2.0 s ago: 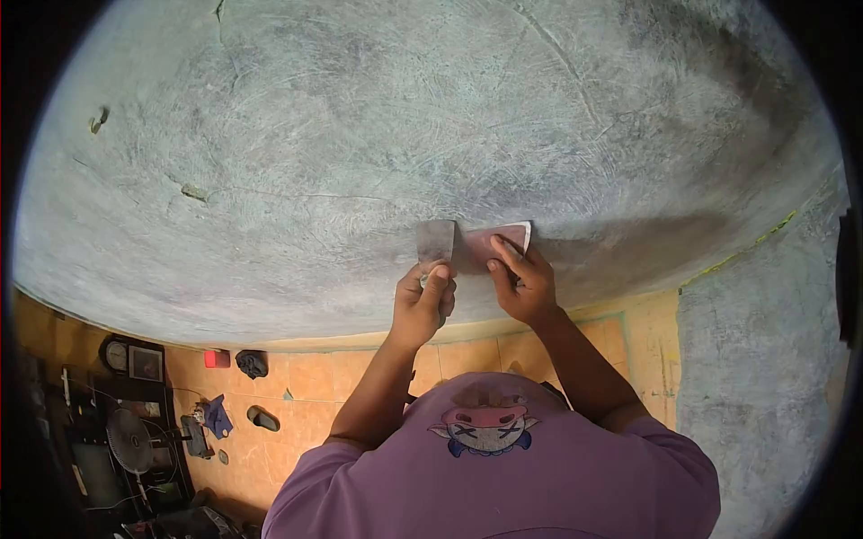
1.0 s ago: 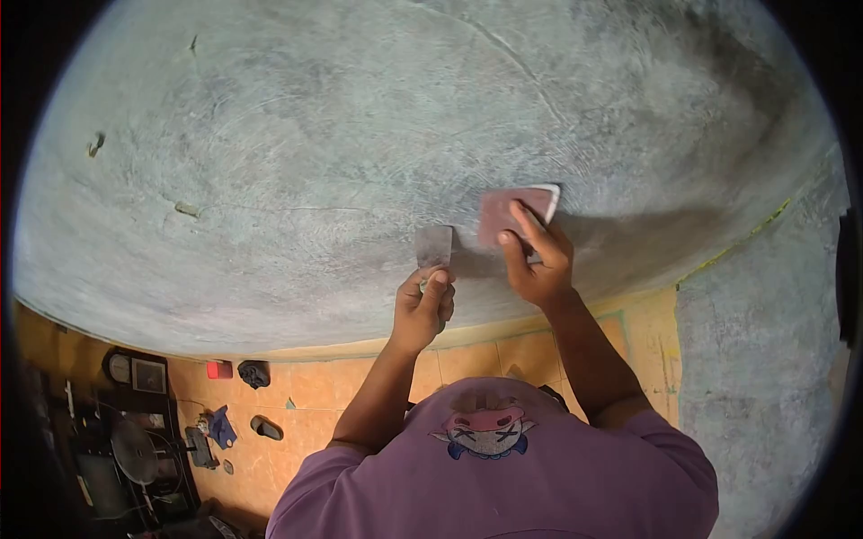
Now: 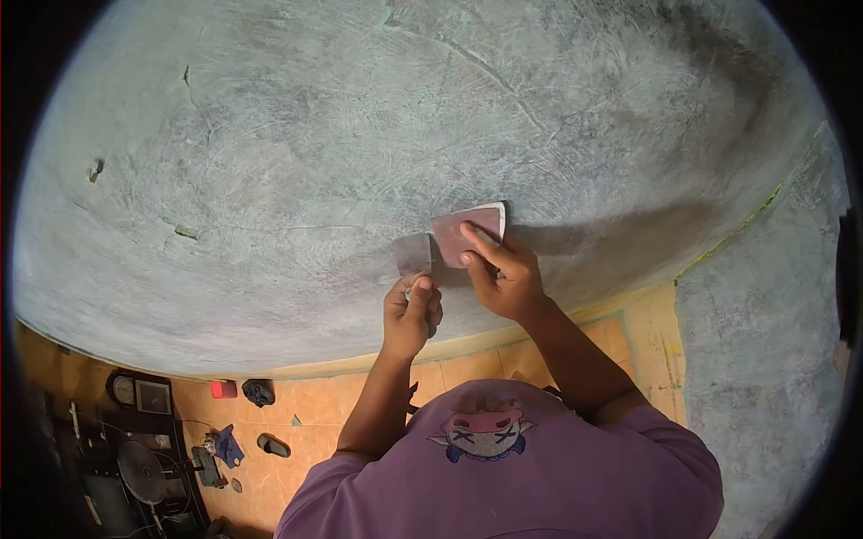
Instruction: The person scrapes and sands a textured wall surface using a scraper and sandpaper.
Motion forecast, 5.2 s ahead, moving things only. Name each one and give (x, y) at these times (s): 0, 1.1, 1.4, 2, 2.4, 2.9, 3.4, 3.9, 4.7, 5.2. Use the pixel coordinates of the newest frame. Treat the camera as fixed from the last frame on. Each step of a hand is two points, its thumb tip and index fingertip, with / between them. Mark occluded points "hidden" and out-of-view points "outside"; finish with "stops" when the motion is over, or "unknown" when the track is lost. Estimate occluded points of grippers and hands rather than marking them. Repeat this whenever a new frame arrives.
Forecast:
folded reddish sandpaper: (468, 233) (475, 235) (476, 233) (489, 229) (466, 235) (506, 221) (471, 235) (511, 218) (488, 234) (515, 224)
right hand: (470, 255)/(468, 226) (475, 259)/(471, 232) (475, 256)/(472, 229) (488, 247)/(489, 218) (478, 250)/(477, 223) (496, 240)/(499, 213) (481, 251)/(479, 225) (502, 237)/(509, 207) (488, 256)/(485, 229) (506, 244)/(509, 214)

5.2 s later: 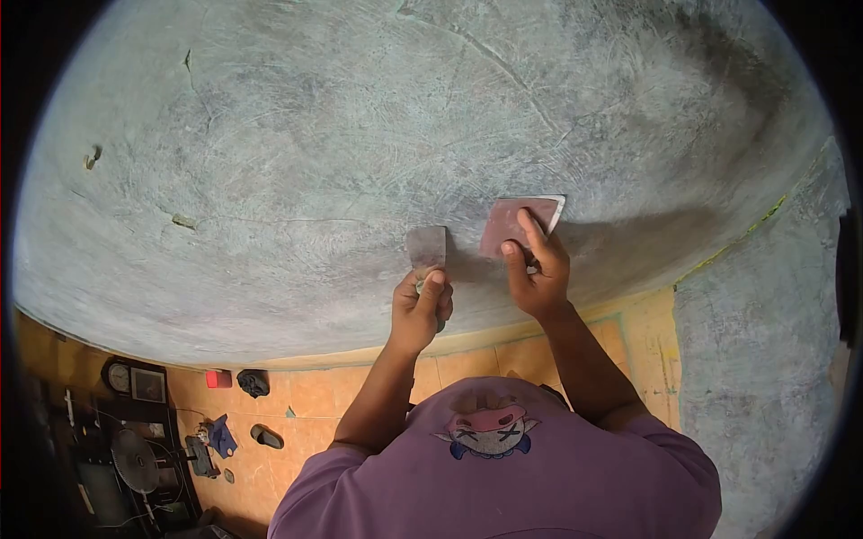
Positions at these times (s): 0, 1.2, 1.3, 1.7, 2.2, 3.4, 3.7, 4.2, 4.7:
folded reddish sandpaper: (520, 224) (493, 236) (511, 225) (483, 243) (480, 245) (520, 208) (500, 242) (497, 233) (495, 233)
right hand: (510, 244)/(515, 214) (496, 258)/(496, 227) (499, 249)/(501, 218) (485, 262)/(482, 234) (481, 260)/(480, 232) (510, 230)/(510, 202) (497, 260)/(493, 237) (493, 254)/(492, 226) (493, 256)/(489, 228)

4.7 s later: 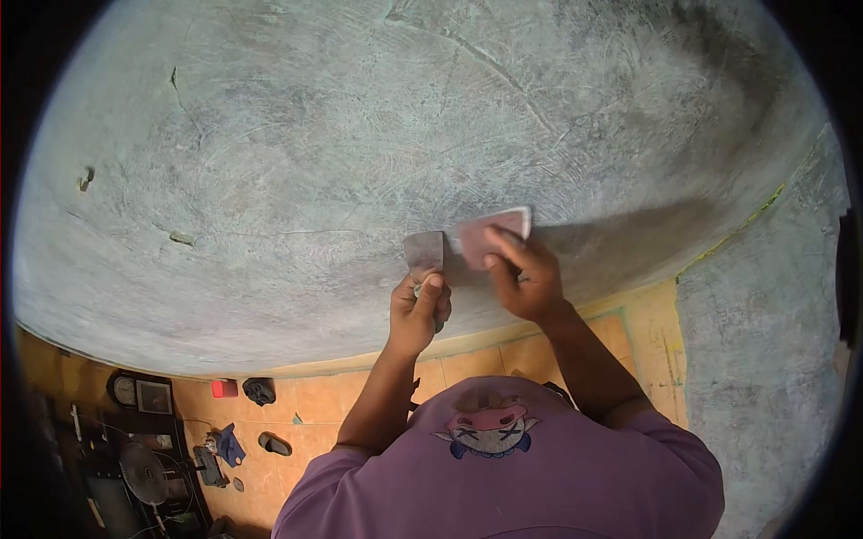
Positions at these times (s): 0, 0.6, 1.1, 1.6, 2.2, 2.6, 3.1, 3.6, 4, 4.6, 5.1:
metal putty scraper: (425, 257) (420, 260) (421, 260) (432, 258) (446, 255) (439, 258) (421, 265) (416, 267) stops
folded reddish sandpaper: (495, 236) (530, 216) (534, 219) (551, 217) (553, 224) (550, 215) (535, 210) (525, 213) (501, 223) (518, 211) (518, 213)
right hand: (493, 259)/(489, 232) (517, 241)/(520, 210) (522, 244)/(523, 214) (535, 244)/(536, 214) (541, 245)/(547, 214) (539, 239)/(543, 208) (525, 235)/(528, 203) (516, 237)/(515, 205) (504, 249)/(492, 221) (510, 238)/(504, 206) (512, 237)/(507, 206)

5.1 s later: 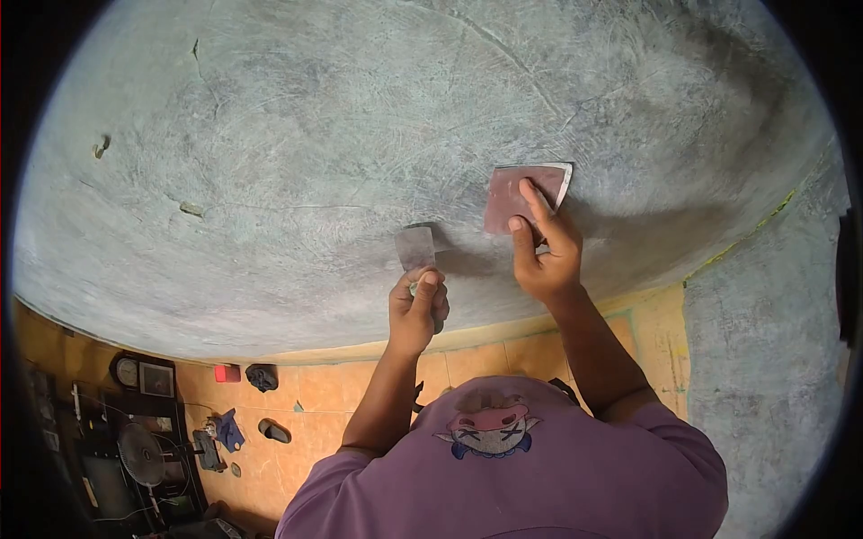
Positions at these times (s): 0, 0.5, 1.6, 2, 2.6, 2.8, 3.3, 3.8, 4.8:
metal putty scraper: (417, 252) (416, 254) (426, 254) (426, 251) (425, 247) (425, 246) hidden hidden (440, 248)
folded reddish sandpaper: (525, 197) (526, 198) (483, 227) (525, 207) (481, 234) (509, 221) (518, 218) (543, 215) (549, 211)
right hand: (519, 221)/(514, 189) (517, 222)/(517, 188) (498, 249)/(486, 216) (521, 233)/(521, 199) (499, 252)/(487, 220) (510, 245)/(503, 211) (514, 244)/(510, 210) (532, 238)/(536, 206) (536, 242)/(539, 207)

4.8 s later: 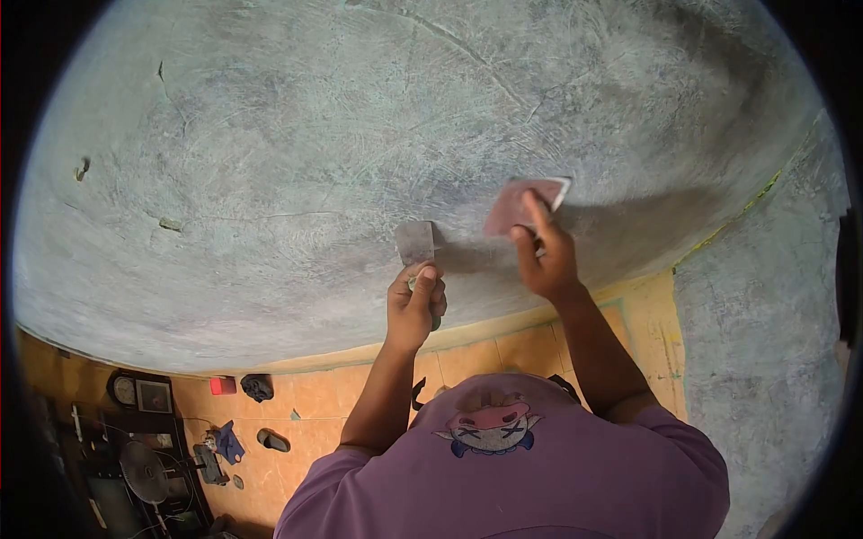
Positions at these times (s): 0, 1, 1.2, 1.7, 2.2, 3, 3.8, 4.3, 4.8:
metal putty scraper: (417, 248) (423, 251) (424, 250) hidden hidden hidden (374, 259) stops
folded reddish sandpaper: (525, 205) (536, 198) (484, 230) (468, 229) (454, 229) (465, 205) (456, 216) stops
right hand: (514, 237)/(514, 201) (525, 232)/(530, 192) (498, 253)/(492, 219) (485, 251)/(473, 216) (470, 251)/(457, 217) (461, 233)/(459, 193) (454, 243)/(445, 208) (452, 250)/(440, 214) (459, 241)/(446, 206)

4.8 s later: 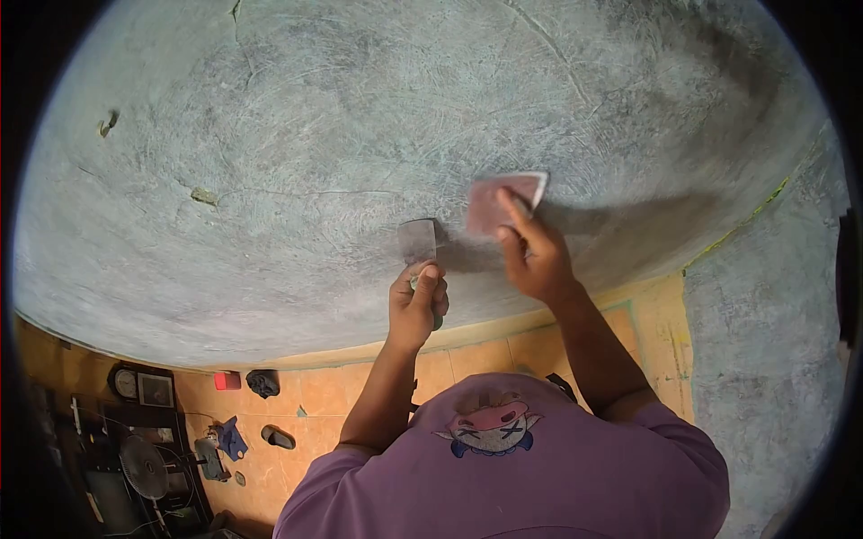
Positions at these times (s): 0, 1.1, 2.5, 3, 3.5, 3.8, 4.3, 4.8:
metal putty scraper: (418, 247) (423, 247) (426, 246) (427, 244) (429, 244) (431, 244) (442, 241) (463, 239)
folded reddish sandpaper: (504, 202) (522, 194) (531, 186) (527, 188) (520, 190) (534, 189) (562, 187) (589, 187)
right hand: (508, 230)/(499, 195) (513, 224)/(511, 188) (518, 219)/(526, 178) (518, 220)/(520, 181) (517, 222)/(522, 181) (526, 221)/(521, 183) (547, 225)/(547, 184) (579, 217)/(582, 181)

